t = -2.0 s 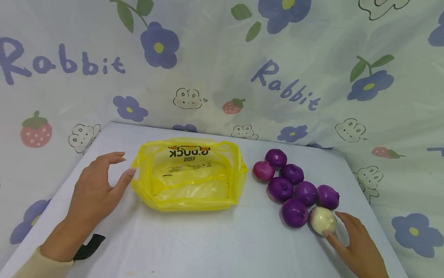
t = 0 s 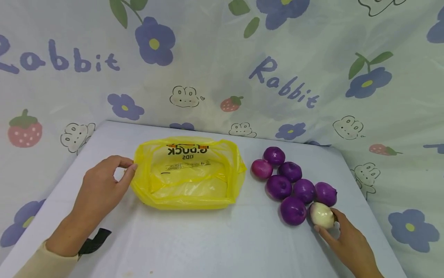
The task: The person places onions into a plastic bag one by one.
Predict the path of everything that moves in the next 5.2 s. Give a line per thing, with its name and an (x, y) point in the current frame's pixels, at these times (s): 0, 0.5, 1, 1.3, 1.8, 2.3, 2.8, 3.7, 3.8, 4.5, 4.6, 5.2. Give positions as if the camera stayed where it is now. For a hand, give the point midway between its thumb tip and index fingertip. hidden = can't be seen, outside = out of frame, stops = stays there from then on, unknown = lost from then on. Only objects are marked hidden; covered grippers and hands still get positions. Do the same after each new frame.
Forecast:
white onion: (322, 216) (322, 216) (322, 216) (323, 217) (321, 215) (321, 214) (320, 210) (311, 206) (310, 205) (303, 201) (302, 201) (294, 199)
right hand: (319, 221) (318, 220) (318, 221) (319, 222) (317, 221) (317, 218) (317, 215) (307, 210) (306, 209) (299, 204) (298, 204) (290, 201)

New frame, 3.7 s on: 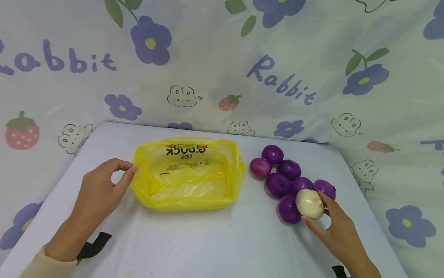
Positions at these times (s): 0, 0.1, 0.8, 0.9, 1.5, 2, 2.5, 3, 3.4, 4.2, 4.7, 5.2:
white onion: (309, 204) (309, 203) (301, 199) (301, 199) (293, 197) (282, 189) (271, 184) (263, 177) (252, 173) (231, 162) (214, 159) (194, 153)
right hand: (306, 208) (305, 208) (298, 202) (297, 202) (288, 200) (277, 193) (266, 189) (259, 182) (249, 177) (226, 166) (209, 161) (187, 156)

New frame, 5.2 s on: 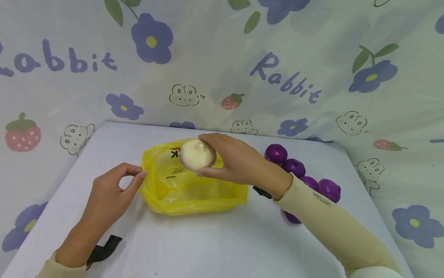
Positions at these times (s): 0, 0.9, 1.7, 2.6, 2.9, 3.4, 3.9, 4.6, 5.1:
white onion: (198, 155) (180, 161) (178, 165) (175, 166) (175, 165) (176, 165) stops
yellow plastic bag: (194, 181) (197, 183) (197, 186) (197, 189) (197, 189) (197, 188) (197, 188) (196, 190) (196, 182)
left hand: (135, 176) (139, 176) (139, 176) (143, 179) (145, 179) (143, 179) stops
right hand: (191, 158) (172, 163) (170, 166) (168, 166) (170, 164) (172, 166) (173, 168) (175, 170) (190, 170)

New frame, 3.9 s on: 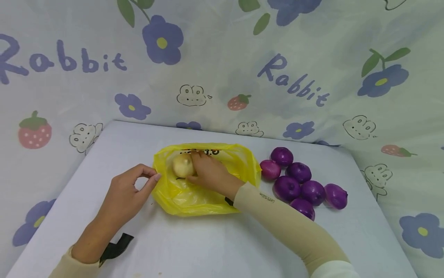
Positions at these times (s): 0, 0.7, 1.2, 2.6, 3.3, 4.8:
yellow plastic bag: (203, 188) (201, 190) (202, 182) (207, 180) stops
right hand: (179, 168) (181, 169) (197, 170) (256, 202) (279, 207) (289, 208)

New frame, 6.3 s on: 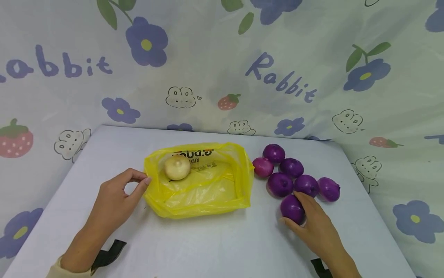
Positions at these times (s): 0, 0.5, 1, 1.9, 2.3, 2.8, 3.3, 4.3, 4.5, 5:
purple onion: (292, 208) (289, 207) (282, 202) (256, 190) (239, 178) (219, 168) (209, 168) (207, 169) (205, 166) (199, 162)
right hand: (282, 208) (277, 205) (271, 201) (243, 189) (227, 178) (206, 169) (196, 169) (195, 170) (193, 167) (188, 163)

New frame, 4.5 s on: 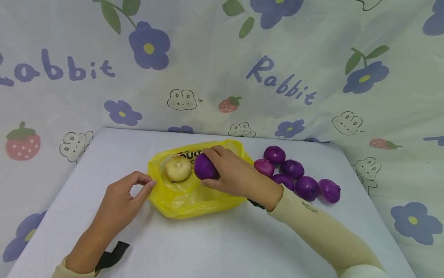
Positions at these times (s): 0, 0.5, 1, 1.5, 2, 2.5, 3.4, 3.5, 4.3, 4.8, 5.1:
purple onion: (206, 167) (201, 163) (195, 165) stops
right hand: (194, 168) (189, 165) (184, 167) (188, 165) (187, 163) (187, 161) (188, 161) (189, 161) (191, 166) (209, 171) (220, 178)

